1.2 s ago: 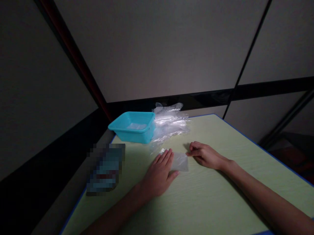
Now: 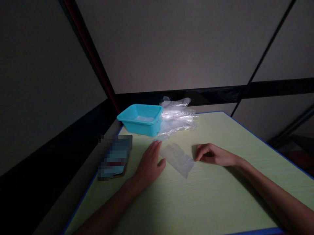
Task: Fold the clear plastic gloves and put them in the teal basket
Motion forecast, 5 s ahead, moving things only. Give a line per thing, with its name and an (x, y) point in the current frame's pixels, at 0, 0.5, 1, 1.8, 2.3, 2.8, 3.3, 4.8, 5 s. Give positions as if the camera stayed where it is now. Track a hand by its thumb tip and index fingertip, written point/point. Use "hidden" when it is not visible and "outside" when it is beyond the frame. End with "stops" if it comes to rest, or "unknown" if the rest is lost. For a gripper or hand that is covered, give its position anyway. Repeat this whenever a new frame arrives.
clear plastic glove: (178, 159) (179, 165) (180, 166) (181, 161) (184, 157) (185, 155) (182, 152) (180, 155) (180, 156)
left hand: (162, 159)/(162, 143) (170, 163)/(172, 148) (181, 183)/(181, 158) (180, 182)/(180, 167) (175, 166)/(176, 168) (175, 156)/(176, 162) (174, 153)/(173, 157) (181, 168)/(181, 151) (182, 169)/(181, 152)
right hand: (199, 160)/(196, 164) (195, 171)/(194, 175) (194, 175)/(197, 178) (197, 179)/(194, 181) (194, 153)/(196, 157) (190, 153)/(193, 147) (187, 149)/(190, 142) (182, 171)/(177, 148) (181, 172)/(177, 149)

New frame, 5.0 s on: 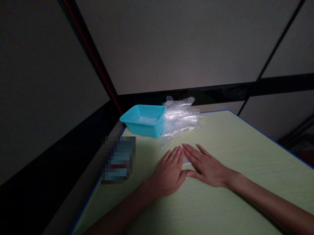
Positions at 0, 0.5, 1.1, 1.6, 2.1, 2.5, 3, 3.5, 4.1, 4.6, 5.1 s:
clear plastic glove: (185, 158) (184, 156) (187, 157) (188, 154) (190, 158) (189, 156) (193, 151) (172, 112) (148, 112) (150, 115) (147, 120)
left hand: (188, 172)/(186, 154) (184, 177)/(188, 157) (179, 174)/(185, 152) (181, 168)/(186, 156) (183, 157)/(180, 162) (182, 155)/(180, 160) (182, 164)/(185, 166) (158, 143)/(162, 127) (156, 141)/(155, 127) stops
right hand: (187, 175)/(182, 150) (187, 177)/(182, 150) (198, 168)/(191, 160) (198, 161)/(194, 162) (195, 148)/(196, 143) (192, 156)/(189, 154) (195, 151)/(193, 148) (175, 112)/(175, 112) (150, 110)/(142, 104) (149, 113)/(143, 110) (149, 114)/(144, 117)

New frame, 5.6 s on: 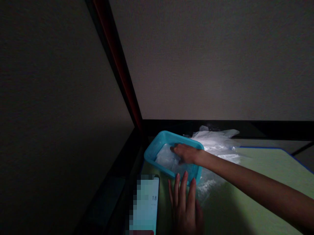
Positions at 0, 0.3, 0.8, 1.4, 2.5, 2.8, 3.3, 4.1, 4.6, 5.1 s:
clear plastic glove: hidden hidden hidden hidden hidden (221, 163) outside outside outside outside
left hand: (191, 199)/(194, 181) (190, 199)/(194, 180) (189, 200)/(195, 180) (189, 199)/(194, 179) (192, 201)/(197, 182) (206, 217)/(220, 209) (209, 212)/(217, 203) (219, 219)/(220, 203) outside/(240, 232) outside
right hand: (181, 166)/(172, 153) (180, 159)/(172, 146) (191, 150)/(182, 150) (179, 164)/(178, 159) (218, 164)/(213, 156) (221, 170)/(221, 175) outside outside/(227, 221) (250, 234)/(241, 213) (276, 222)/(274, 220)

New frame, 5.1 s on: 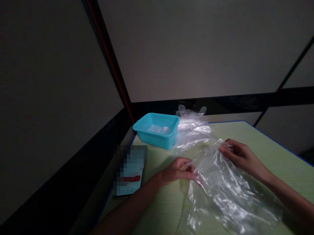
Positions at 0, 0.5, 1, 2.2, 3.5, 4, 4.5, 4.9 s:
clear plastic glove: (226, 189) (226, 182) (229, 185) (238, 192) (232, 185) (230, 195) (223, 205) (215, 208)
left hand: (199, 180)/(193, 175) (184, 159)/(185, 149) (189, 166)/(193, 160) (199, 135)/(194, 129) (218, 182)/(211, 171) (192, 171)/(192, 159) (193, 164)/(196, 160) (171, 183)/(164, 190)
right hand: (220, 150)/(222, 153) (227, 151)/(230, 149) (234, 151)/(232, 151) (224, 154)/(220, 154) (228, 144)/(225, 142) (242, 168)/(230, 153) (222, 163)/(211, 157) (212, 181)/(205, 165)

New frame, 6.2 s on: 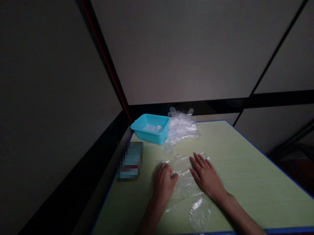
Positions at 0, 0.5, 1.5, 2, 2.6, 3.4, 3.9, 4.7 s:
clear plastic glove: (186, 184) (187, 183) (184, 184) (184, 184) (189, 179) (186, 181) (185, 178) (185, 173)
left hand: (173, 174)/(173, 174) (177, 172)/(173, 170) (164, 178)/(164, 164) (178, 167)/(177, 154) (184, 166)/(180, 151) (189, 215)/(194, 191) (189, 209)/(192, 187) (193, 201)/(196, 180)

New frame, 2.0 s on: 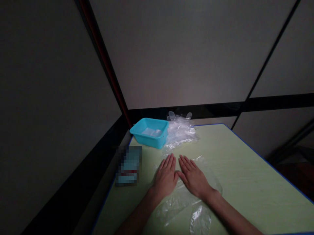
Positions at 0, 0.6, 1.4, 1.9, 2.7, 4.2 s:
clear plastic glove: (184, 189) (188, 184) (185, 186) (185, 183) (184, 178) (181, 185)
left hand: (177, 171)/(176, 158) (183, 170)/(179, 155) (189, 222)/(193, 197) (188, 216)/(191, 192) (193, 207)/(195, 184) (172, 154)/(174, 157)
right hand: (179, 172)/(179, 159) (200, 170)/(203, 158) (214, 198)/(208, 185) (200, 205)/(198, 208) (195, 212)/(189, 186) (194, 205)/(190, 179)

